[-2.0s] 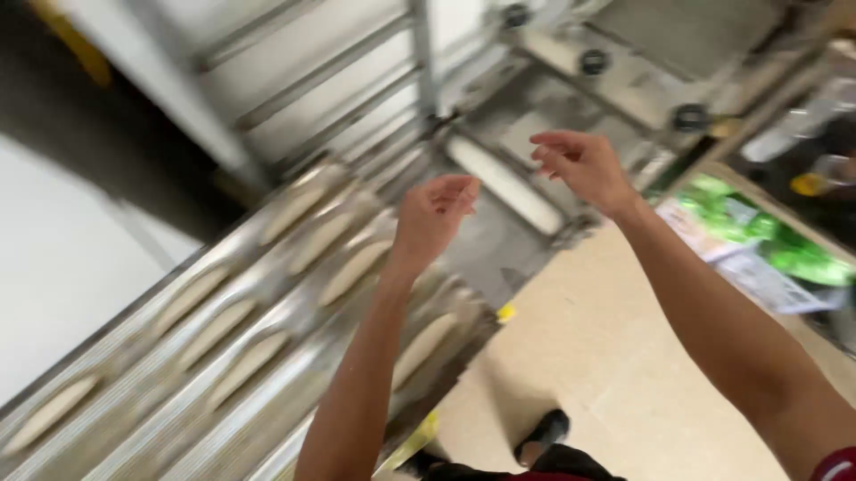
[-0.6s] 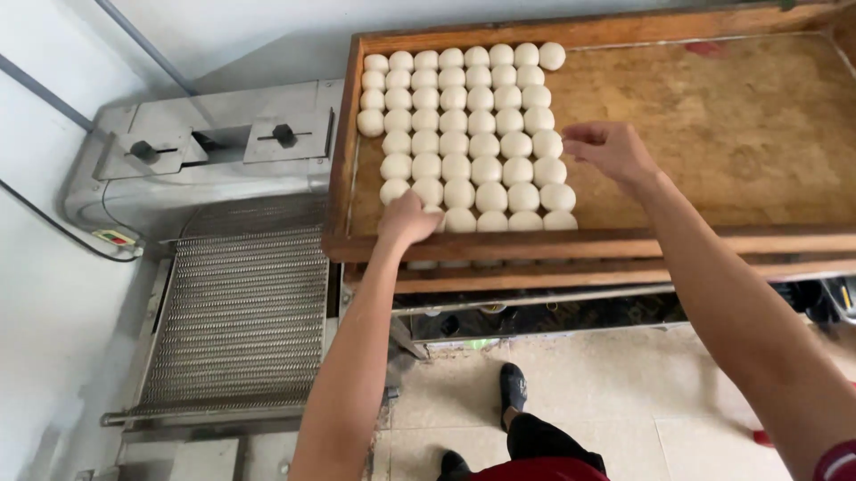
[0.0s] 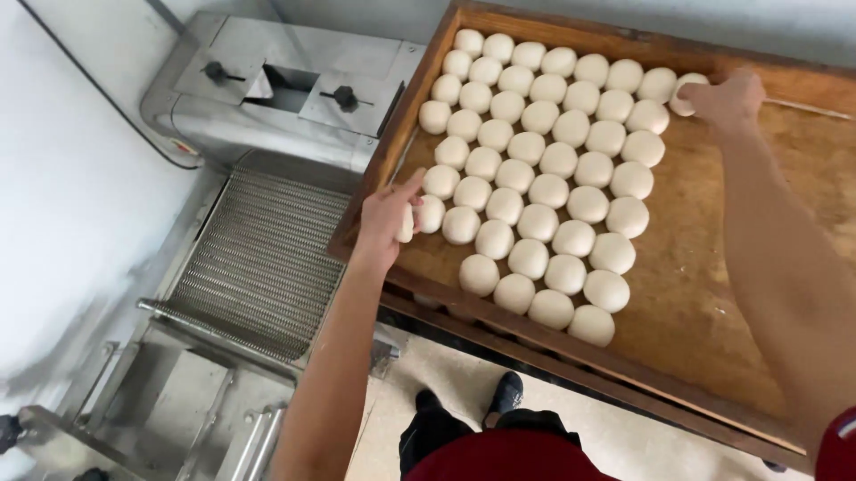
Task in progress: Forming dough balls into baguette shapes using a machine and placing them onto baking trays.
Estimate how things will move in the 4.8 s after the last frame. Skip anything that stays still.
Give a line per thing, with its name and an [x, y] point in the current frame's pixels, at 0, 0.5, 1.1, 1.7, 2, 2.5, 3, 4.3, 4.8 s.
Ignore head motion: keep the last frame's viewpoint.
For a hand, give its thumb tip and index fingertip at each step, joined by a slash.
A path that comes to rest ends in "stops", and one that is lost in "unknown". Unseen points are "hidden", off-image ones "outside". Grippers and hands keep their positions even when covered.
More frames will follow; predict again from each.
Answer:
round dough ball: [405, 223] [403, 198] [263, 168] [284, 133] [272, 86] [252, 86] hidden hidden hidden
round dough ball: [429, 214] [423, 193] [275, 139] [269, 94] hidden hidden hidden hidden hidden
round dough ball: [689, 94] [585, 43] [267, 89] hidden hidden hidden hidden hidden hidden
round dough ball: [658, 84] [658, 84] [658, 84] [658, 84] [658, 84] [658, 84] [658, 84] [550, 46] [270, 85]
round dough ball: [435, 116] [435, 116] [435, 116] [435, 116] [435, 116] [435, 116] hidden hidden [267, 172]
round dough ball: [447, 90] [447, 90] [447, 90] [447, 90] [447, 90] [447, 90] [447, 90] [446, 81] [259, 127]
left hand: [412, 177]/[409, 198] [432, 202]/[414, 184] [252, 136]/[278, 136] [258, 124]/[288, 109] [252, 103]/[285, 94] [329, 84]/[349, 79] [438, 118]/[436, 106] [441, 95]/[435, 80] [258, 132]/[275, 125]
right hand: [685, 90]/[716, 85] [609, 30]/[591, 33] [278, 92]/[280, 78] [264, 77]/[270, 71] [262, 95]/[266, 79] [335, 24]/[337, 17] [660, 82]/[679, 75] [567, 30]/[558, 33] [271, 94]/[269, 75]

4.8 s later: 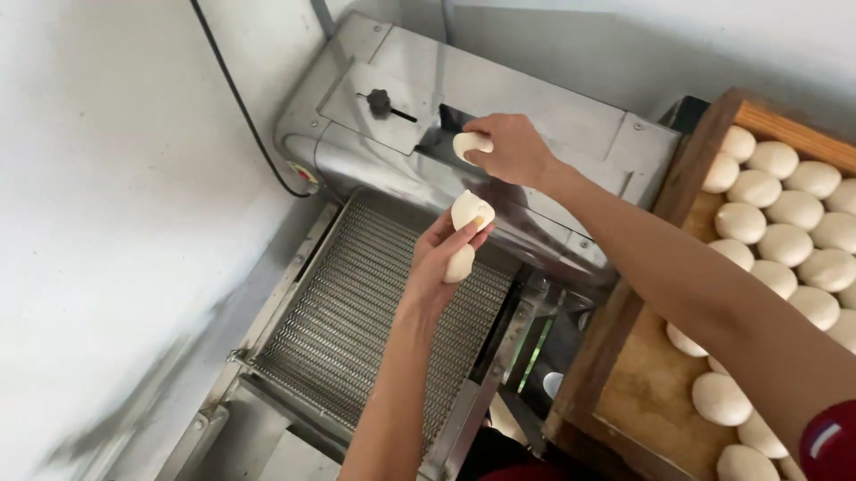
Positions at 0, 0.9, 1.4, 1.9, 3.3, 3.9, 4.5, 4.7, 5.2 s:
round dough ball: [459, 262] [463, 190] [450, 158] hidden hidden hidden hidden hidden hidden
round dough ball: [472, 212] [447, 150] hidden hidden hidden hidden hidden hidden hidden
left hand: [473, 222]/[477, 203] [416, 189]/[448, 162] [393, 236]/[419, 209] [266, 417]/[292, 386] outside outside outside outside outside
right hand: [471, 157]/[467, 130] [470, 155]/[468, 144] [484, 133]/[482, 108] [512, 345]/[495, 320] outside outside outside outside outside

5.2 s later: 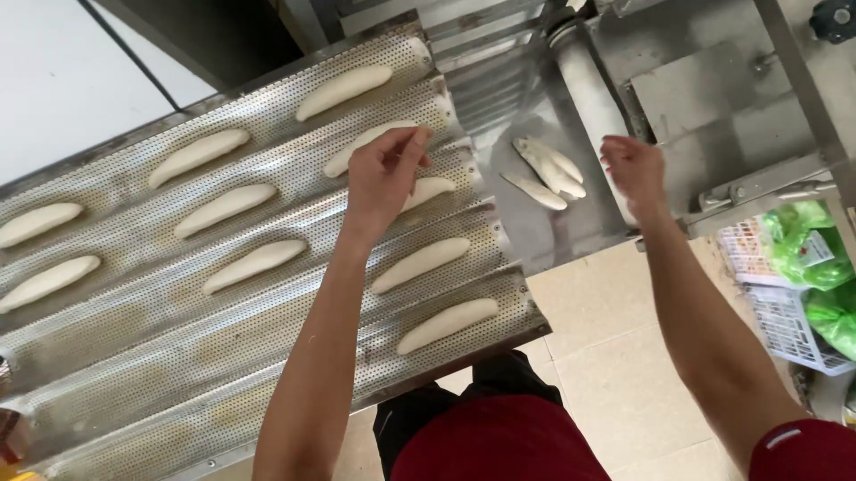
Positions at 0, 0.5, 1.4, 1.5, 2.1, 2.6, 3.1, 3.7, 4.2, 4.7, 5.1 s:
elongated dough roll: [558, 160] [552, 156] [274, 327] [276, 324] [268, 331] stops
elongated dough roll: hidden hidden hidden hidden [553, 152] [535, 152] [299, 387] stops
elongated dough roll: hidden hidden hidden hidden hidden [553, 181] [553, 181] [553, 181] [555, 149] [254, 271] [52, 348]
left hand: [422, 137]/[428, 136] [436, 159]/[440, 156] [250, 326]/[250, 323] [245, 330]/[241, 333] [353, 235]/[343, 241] [469, 214]/[447, 186] [262, 393]/[272, 379] [324, 288]/[325, 281] [436, 204]/[437, 202] [236, 246]/[264, 223] [35, 333]/[50, 326]
right hand: [600, 145]/[602, 136] [553, 183]/[558, 170] [296, 333]/[284, 309] [314, 316]/[300, 293] [562, 167]/[571, 141] [550, 173]/[549, 152] [320, 406]/[305, 379] [561, 155]/[563, 146] [546, 154]/[561, 134] [298, 256]/[284, 223] [89, 352]/[83, 325]

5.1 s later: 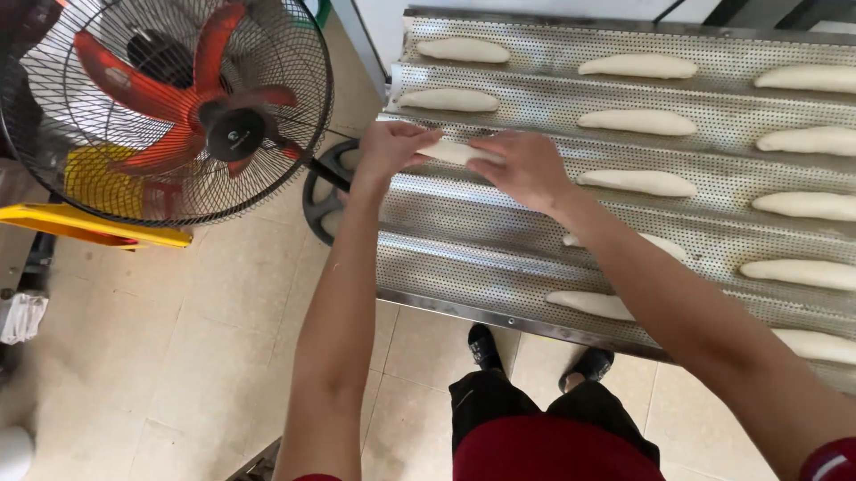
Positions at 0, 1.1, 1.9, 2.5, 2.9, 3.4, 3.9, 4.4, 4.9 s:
elongated dough roll: [457, 152] [433, 157] stops
elongated dough roll: hidden [843, 257] [659, 228] [431, 212] [418, 211] stops
elongated dough roll: [849, 287] [849, 287] hidden hidden hidden [820, 283] outside [505, 282] [412, 279]
left hand: [442, 134]/[436, 137] [853, 191]/[832, 182] [646, 207]/[637, 205] [397, 200]/[389, 192] [569, 181]/[564, 174] outside outside [494, 263]/[494, 254] [392, 266]/[368, 253]
right hand: [471, 173]/[472, 151] [837, 273]/[855, 266] [679, 246]/[669, 210] [474, 233]/[462, 212] [813, 188]/[817, 167] [820, 303]/[843, 282] outside [532, 308]/[527, 271] [469, 289]/[461, 268]

